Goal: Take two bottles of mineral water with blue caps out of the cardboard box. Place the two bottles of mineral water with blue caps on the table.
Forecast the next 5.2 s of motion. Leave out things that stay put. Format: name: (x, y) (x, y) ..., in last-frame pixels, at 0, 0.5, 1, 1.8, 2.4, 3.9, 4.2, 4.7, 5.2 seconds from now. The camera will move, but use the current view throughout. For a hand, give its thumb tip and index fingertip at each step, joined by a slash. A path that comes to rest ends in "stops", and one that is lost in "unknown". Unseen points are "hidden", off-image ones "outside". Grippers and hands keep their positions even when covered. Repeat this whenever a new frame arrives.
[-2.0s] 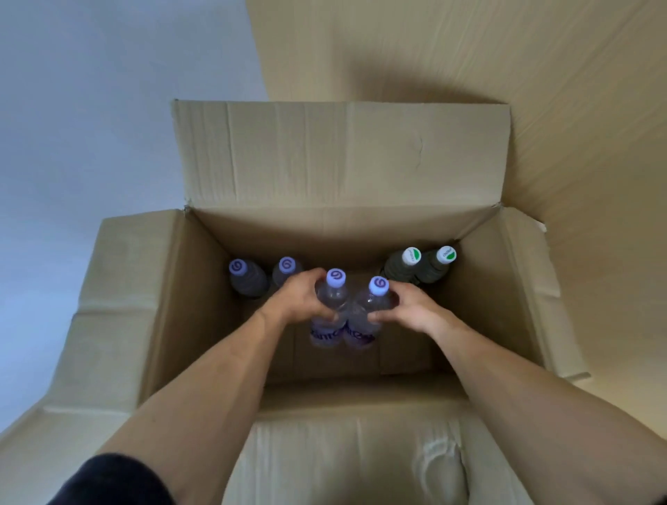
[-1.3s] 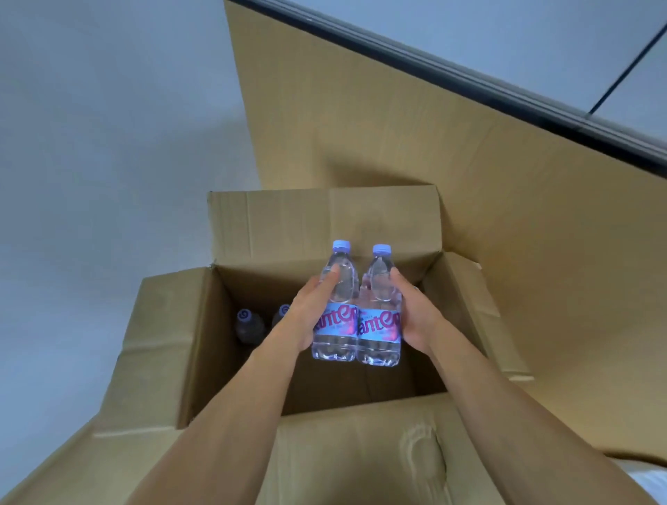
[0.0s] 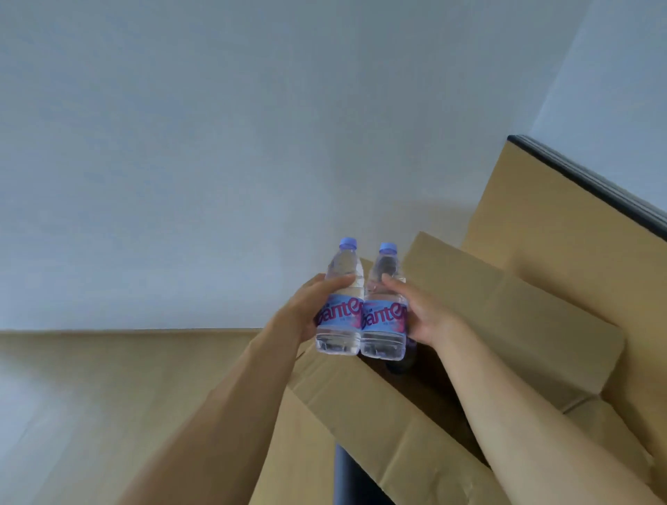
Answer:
blue-capped Ganten water bottle: (342, 299) (83, 346) outside outside outside hidden hidden hidden hidden
blue-capped Ganten water bottle: (385, 305) (145, 328) outside outside outside hidden hidden hidden hidden
left hand: (356, 283)/(348, 284) (87, 320)/(99, 322) outside outside outside unknown
right hand: (376, 279)/(366, 288) (119, 303)/(120, 324) outside outside outside unknown

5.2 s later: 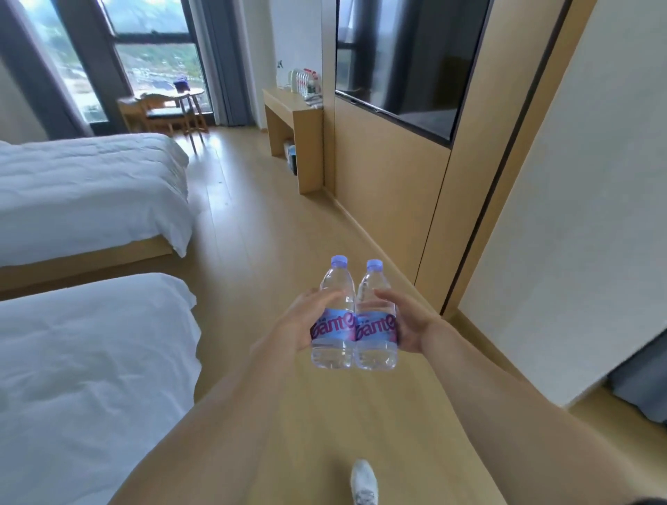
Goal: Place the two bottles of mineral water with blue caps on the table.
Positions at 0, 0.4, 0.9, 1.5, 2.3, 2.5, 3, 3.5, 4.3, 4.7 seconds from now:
blue-capped Ganten water bottle: (335, 315) (315, 239) (294, 204) (263, 160) (246, 130) (245, 124) (238, 118) (229, 108) (227, 96) (231, 93)
blue-capped Ganten water bottle: (375, 318) (345, 236) (320, 204) (283, 160) (262, 133) (260, 127) (252, 118) (241, 107) (237, 95) (240, 91)
left hand: (348, 295)/(341, 298) (324, 220)/(315, 229) (304, 187)/(300, 197) (270, 149)/(269, 156) (250, 120)/(252, 126) (249, 115)/(251, 120) (241, 108)/(241, 115) (232, 99)/(232, 106) (229, 88)/(229, 94) (233, 86)/(234, 91)
right hand: (371, 294)/(360, 310) (340, 217)/(333, 232) (310, 189)/(306, 204) (276, 149)/(276, 159) (256, 126)/(256, 134) (254, 120)/(254, 128) (246, 111)/(248, 119) (237, 101)/(238, 107) (233, 89)/(234, 97) (236, 85)/(238, 92)

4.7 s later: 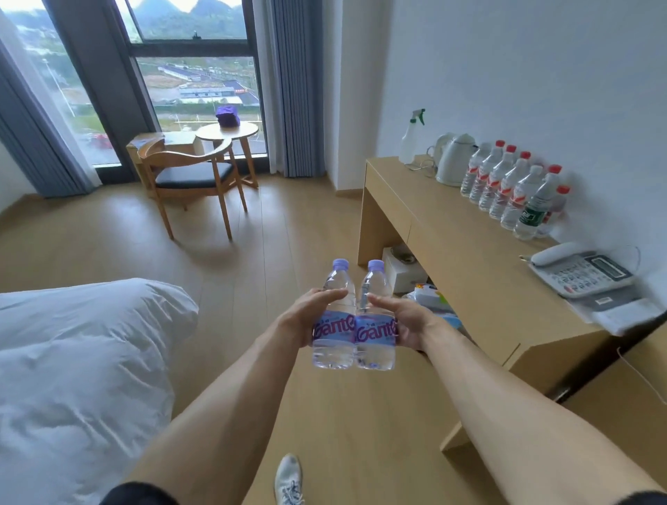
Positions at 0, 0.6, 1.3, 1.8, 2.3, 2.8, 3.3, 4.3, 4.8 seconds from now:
blue-capped Ganten water bottle: (336, 317) (318, 220) (341, 168) (388, 158) (431, 159) (444, 162) (447, 168) (449, 166) (458, 166)
blue-capped Ganten water bottle: (376, 318) (346, 222) (361, 168) (405, 162) (446, 172) (455, 174) (459, 175) (460, 175) (467, 175)
left hand: (351, 295)/(346, 298) (328, 203)/(327, 211) (350, 156)/(347, 163) (397, 149)/(394, 153) (437, 155)/(441, 155) (442, 161)/(453, 160) (444, 172)/(453, 163) (449, 167)/(458, 159) (459, 166)/(466, 159)
right hand: (365, 299)/(362, 306) (338, 206)/(341, 217) (356, 156)/(356, 167) (401, 152)/(402, 161) (444, 162)/(451, 173) (447, 172)/(463, 174) (450, 175)/(467, 172) (457, 173)/(472, 171) (464, 176)/(480, 171)

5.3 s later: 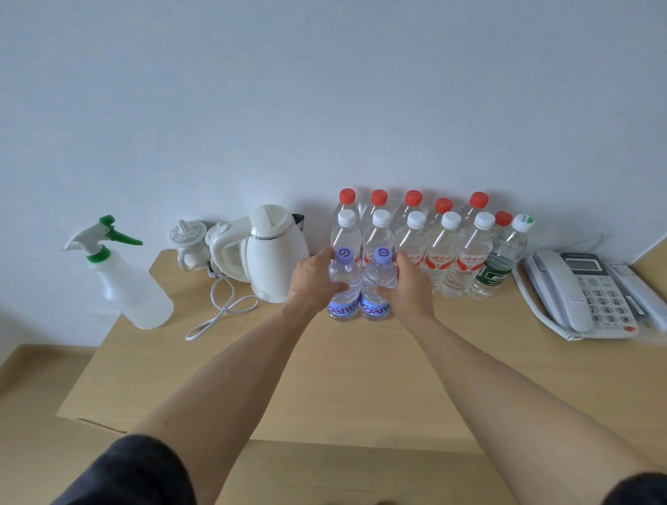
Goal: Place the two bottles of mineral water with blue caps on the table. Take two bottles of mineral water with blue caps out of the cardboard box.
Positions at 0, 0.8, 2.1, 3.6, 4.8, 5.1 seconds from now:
blue-capped Ganten water bottle: (344, 285) (346, 286) (344, 287) (332, 297) (339, 300) (339, 300)
left hand: (347, 286)/(336, 261) (348, 286)/(339, 260) (347, 286)/(336, 259) (342, 285)/(335, 251) (417, 201)/(412, 192) (566, 262)/(553, 242)
right hand: (373, 290)/(390, 270) (374, 289)/(391, 267) (374, 291)/(389, 268) (385, 282)/(392, 265) (481, 247)/(490, 232) (610, 306)/(634, 290)

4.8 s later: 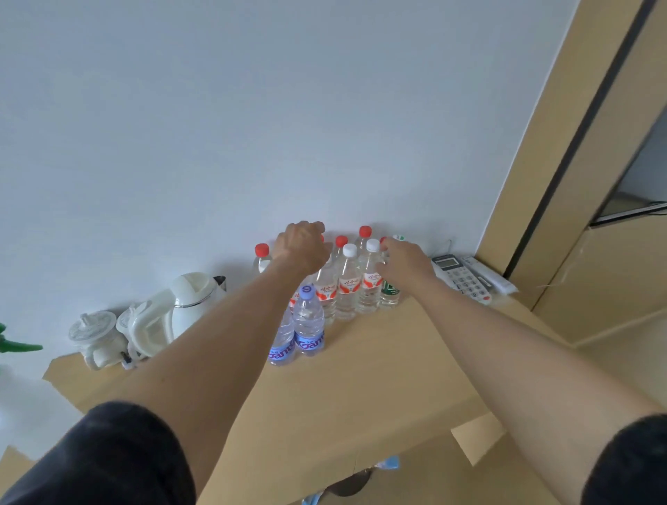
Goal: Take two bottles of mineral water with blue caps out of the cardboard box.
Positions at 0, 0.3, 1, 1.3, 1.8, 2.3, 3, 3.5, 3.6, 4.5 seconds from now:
left hand: (324, 238)/(319, 233) (431, 257)/(421, 247) outside outside outside outside outside outside outside outside
right hand: (378, 262)/(381, 250) (463, 278)/(473, 265) outside outside outside outside outside outside outside outside

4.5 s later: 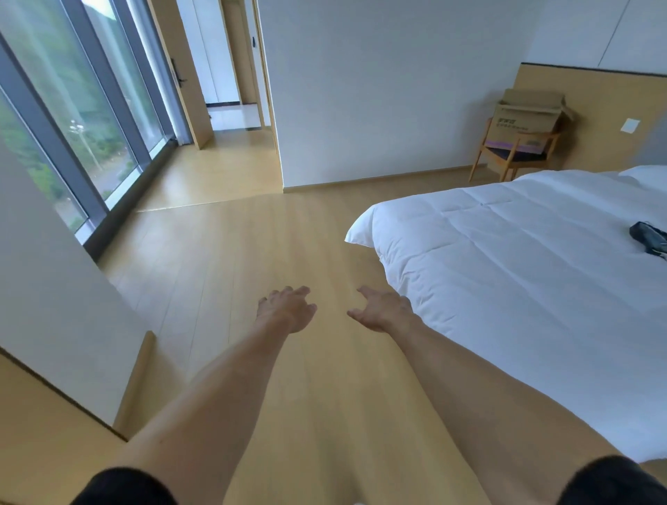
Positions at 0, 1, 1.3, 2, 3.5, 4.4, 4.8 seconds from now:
left hand: (314, 302)/(305, 289) (298, 180)/(296, 177) (293, 167)/(292, 165) (304, 140)/(303, 138) (382, 113)/(385, 113) (457, 115)/(461, 115) (484, 106)/(488, 107)
right hand: (349, 308)/(360, 288) (318, 185)/(328, 179) (312, 170)/(320, 167) (315, 144)/(322, 144) (389, 119)/(398, 120) (459, 115)/(468, 117) (485, 105)/(494, 107)

